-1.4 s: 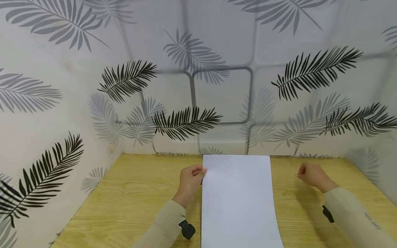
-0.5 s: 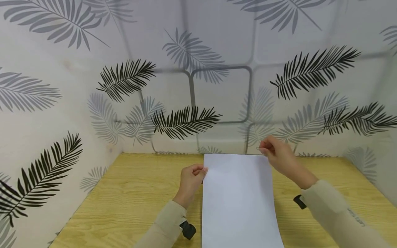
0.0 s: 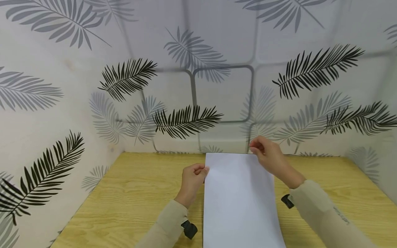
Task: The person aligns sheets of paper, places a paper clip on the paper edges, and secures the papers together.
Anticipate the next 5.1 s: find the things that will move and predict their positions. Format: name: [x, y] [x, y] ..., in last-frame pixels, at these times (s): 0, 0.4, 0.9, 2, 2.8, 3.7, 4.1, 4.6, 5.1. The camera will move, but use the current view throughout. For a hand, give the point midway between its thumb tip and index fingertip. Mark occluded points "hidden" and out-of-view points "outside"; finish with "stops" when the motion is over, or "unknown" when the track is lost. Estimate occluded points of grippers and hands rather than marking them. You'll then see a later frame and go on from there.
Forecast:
green paper clip: [249, 148] [238, 150] [225, 152] [221, 153] stops
right hand: [247, 146] [238, 148] [227, 149] [222, 149] [223, 150] [222, 152] [221, 153] stops

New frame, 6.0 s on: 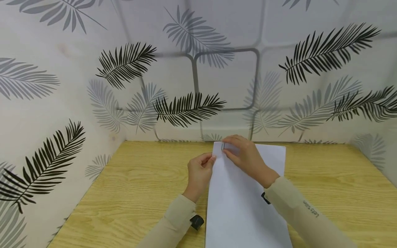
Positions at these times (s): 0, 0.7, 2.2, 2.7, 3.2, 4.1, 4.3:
stack of white paper sheets: [246, 194] [248, 194] [243, 188] [244, 187] [243, 182] [244, 174] [243, 174]
green paper clip: [223, 146] [224, 146] [213, 138] [213, 138] [214, 133] [217, 125] [217, 126]
left hand: [216, 154] [217, 153] [208, 147] [209, 147] [210, 149] [213, 161] [212, 162]
right hand: [222, 144] [223, 144] [263, 176] [265, 175] [265, 172] [265, 164] [263, 165]

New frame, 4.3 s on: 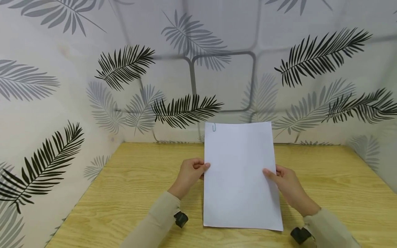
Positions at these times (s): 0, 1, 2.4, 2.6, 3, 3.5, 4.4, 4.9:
stack of white paper sheets: [240, 174] [237, 177] [236, 182] stops
green paper clip: [214, 127] [214, 133] [215, 142] [215, 144] [215, 146] [214, 149] stops
left hand: [210, 162] [209, 163] [208, 168] [208, 168] [207, 169] stops
right hand: [259, 165] [256, 168] [256, 174] stops

